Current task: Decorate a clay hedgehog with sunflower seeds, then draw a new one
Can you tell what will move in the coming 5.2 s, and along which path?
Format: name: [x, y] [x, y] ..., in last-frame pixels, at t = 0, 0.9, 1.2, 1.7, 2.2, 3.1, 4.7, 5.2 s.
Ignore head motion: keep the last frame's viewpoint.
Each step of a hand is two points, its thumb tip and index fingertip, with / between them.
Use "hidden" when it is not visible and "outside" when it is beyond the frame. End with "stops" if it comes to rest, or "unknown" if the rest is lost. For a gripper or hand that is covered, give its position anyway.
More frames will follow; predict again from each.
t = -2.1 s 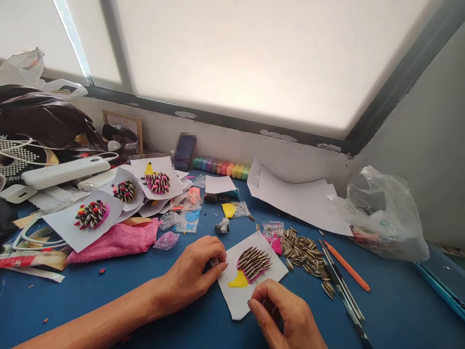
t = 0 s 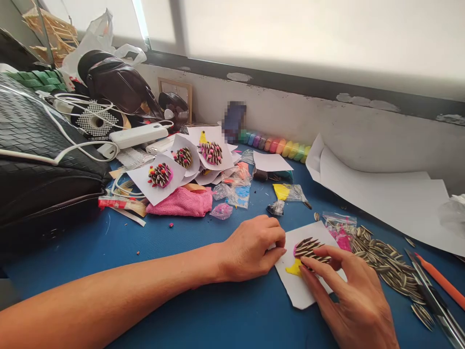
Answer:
small bag of black clay: [276, 208] [276, 208] [276, 208] [276, 208] [276, 208] [276, 208] hidden [297, 208]
left hand: [283, 250]/[280, 253] [282, 249]/[279, 254] [282, 250]/[279, 253] [283, 250]/[279, 253] [284, 251]/[280, 252] [291, 245]/[283, 252] [299, 231]/[301, 217] [297, 221]/[305, 204]
right hand: [311, 266]/[303, 260] [322, 279]/[300, 262] [323, 278]/[301, 263] [324, 278]/[301, 261] [331, 277]/[307, 257] [380, 260]/[371, 261] [360, 273]/[353, 276] [394, 258]/[372, 260]

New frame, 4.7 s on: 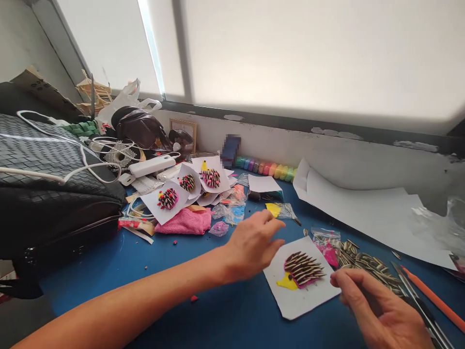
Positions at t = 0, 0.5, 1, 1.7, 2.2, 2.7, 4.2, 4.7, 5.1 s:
small bag of black clay: hidden [281, 223] [314, 277] [275, 220] [292, 232] stops
left hand: [282, 243]/[285, 231] [281, 233]/[288, 219] [309, 287]/[309, 265] [264, 221]/[265, 219] [267, 226]/[275, 215] [264, 214]/[264, 210] [274, 211]/[275, 216] [291, 218]/[300, 216] [305, 219]/[307, 223]
right hand: [332, 277]/[331, 282] [355, 261]/[347, 267] [325, 276]/[327, 290] [342, 263]/[339, 278] [336, 266]/[340, 277] [337, 270]/[339, 274] [337, 265]/[340, 292] [341, 267]/[337, 266] [346, 266]/[345, 268]

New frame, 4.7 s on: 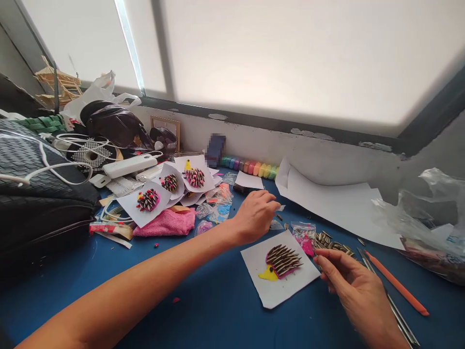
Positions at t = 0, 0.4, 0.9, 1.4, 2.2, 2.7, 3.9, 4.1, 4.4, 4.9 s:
small bag of magenta clay: [305, 239] [305, 239] [316, 213] [270, 228] [262, 256] [276, 271] [276, 291] [275, 293] [274, 293] [275, 284]
left hand: [272, 213]/[281, 211] [286, 214]/[288, 217] [296, 200]/[301, 202] [272, 217]/[263, 218] [276, 257]/[278, 232] [284, 283]/[291, 254] [286, 286]/[286, 296] [288, 285]/[292, 302] [286, 283]/[289, 303] [285, 269]/[284, 279]
right hand: [314, 254]/[312, 254] [318, 253]/[319, 255] [319, 253]/[314, 250] [303, 263]/[303, 273] [310, 281]/[312, 295] [289, 276]/[283, 289] [288, 283]/[295, 309] [291, 282]/[299, 313] [286, 286]/[294, 310] [293, 279]/[299, 287]

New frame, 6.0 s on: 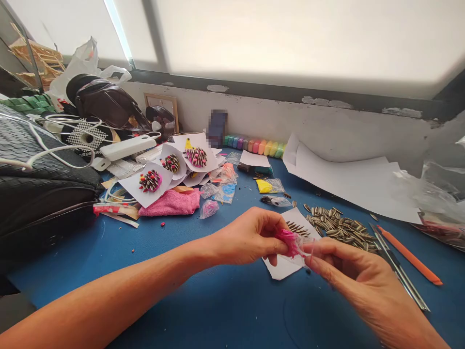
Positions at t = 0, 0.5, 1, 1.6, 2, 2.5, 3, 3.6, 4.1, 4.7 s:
small bag of magenta clay: [293, 242] [293, 239] [296, 244] [295, 247] [293, 238] [293, 242] [292, 246] [287, 244] [260, 200] [256, 202]
small magenta clay ball: hidden hidden hidden hidden hidden hidden hidden hidden [324, 251] [305, 247]
left hand: [296, 253]/[292, 248] [298, 255]/[293, 241] [312, 258]/[298, 259] [312, 243]/[293, 261] [294, 249]/[293, 250] [302, 251]/[291, 255] [297, 256]/[284, 254] [305, 262]/[288, 260] [268, 208]/[268, 202] [283, 224]/[289, 227]
right hand: [303, 257]/[298, 254] [304, 252]/[300, 248] [309, 249]/[302, 248] [303, 257]/[297, 242] [308, 251]/[305, 246] [304, 256]/[295, 244] [302, 261]/[292, 248] [303, 261]/[292, 252] [326, 244]/[319, 232] [309, 250]/[306, 247]

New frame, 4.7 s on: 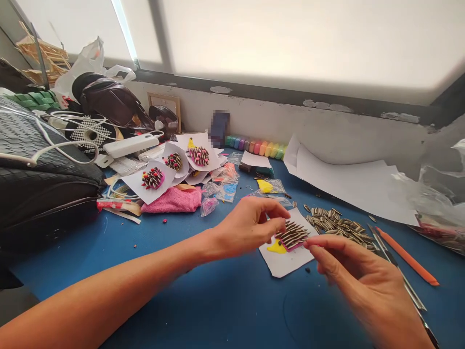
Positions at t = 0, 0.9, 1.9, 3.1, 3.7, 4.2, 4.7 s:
small magenta clay ball: [307, 244] [313, 258] hidden [299, 249] [273, 242] hidden hidden
left hand: [285, 222]/[291, 225] [327, 256]/[315, 275] [313, 228]/[272, 245] [306, 246]/[295, 266] [256, 236]/[263, 234] stops
right hand: [310, 246]/[308, 245] [308, 260]/[317, 249] [309, 255]/[304, 277] [296, 258]/[296, 261] [274, 247]/[269, 246] [268, 249]/[265, 250] [279, 259]/[263, 246]

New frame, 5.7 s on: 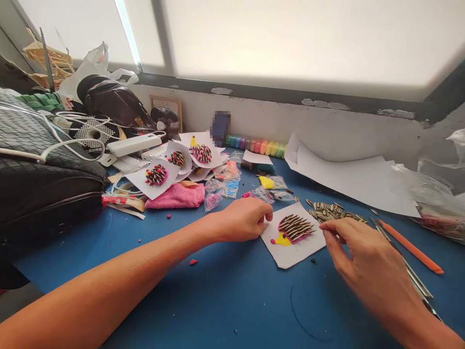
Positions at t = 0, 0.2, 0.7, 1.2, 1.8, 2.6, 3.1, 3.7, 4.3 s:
paper card with clay and seed hedgehog: [292, 235] [292, 235] [292, 235] [294, 236] [296, 236] [297, 248] stops
small bag of black clay: [282, 195] [282, 195] [282, 195] [282, 195] [282, 195] [282, 195] [282, 195] [306, 185] [304, 195]
left hand: [260, 224]/[267, 225] [263, 223]/[262, 221] [263, 223]/[262, 220] [261, 221]/[265, 220] [292, 271]/[291, 213] [251, 196]/[255, 190] [270, 198]/[276, 196] [300, 189]/[299, 190] [305, 194]/[308, 202]
right hand: [325, 230]/[320, 230] [331, 233]/[327, 241] [315, 259]/[322, 271] [335, 230]/[333, 239] [333, 239]/[338, 252] [331, 226]/[335, 246] [321, 230]/[320, 243] [326, 187]/[319, 189] [314, 197]/[307, 202]

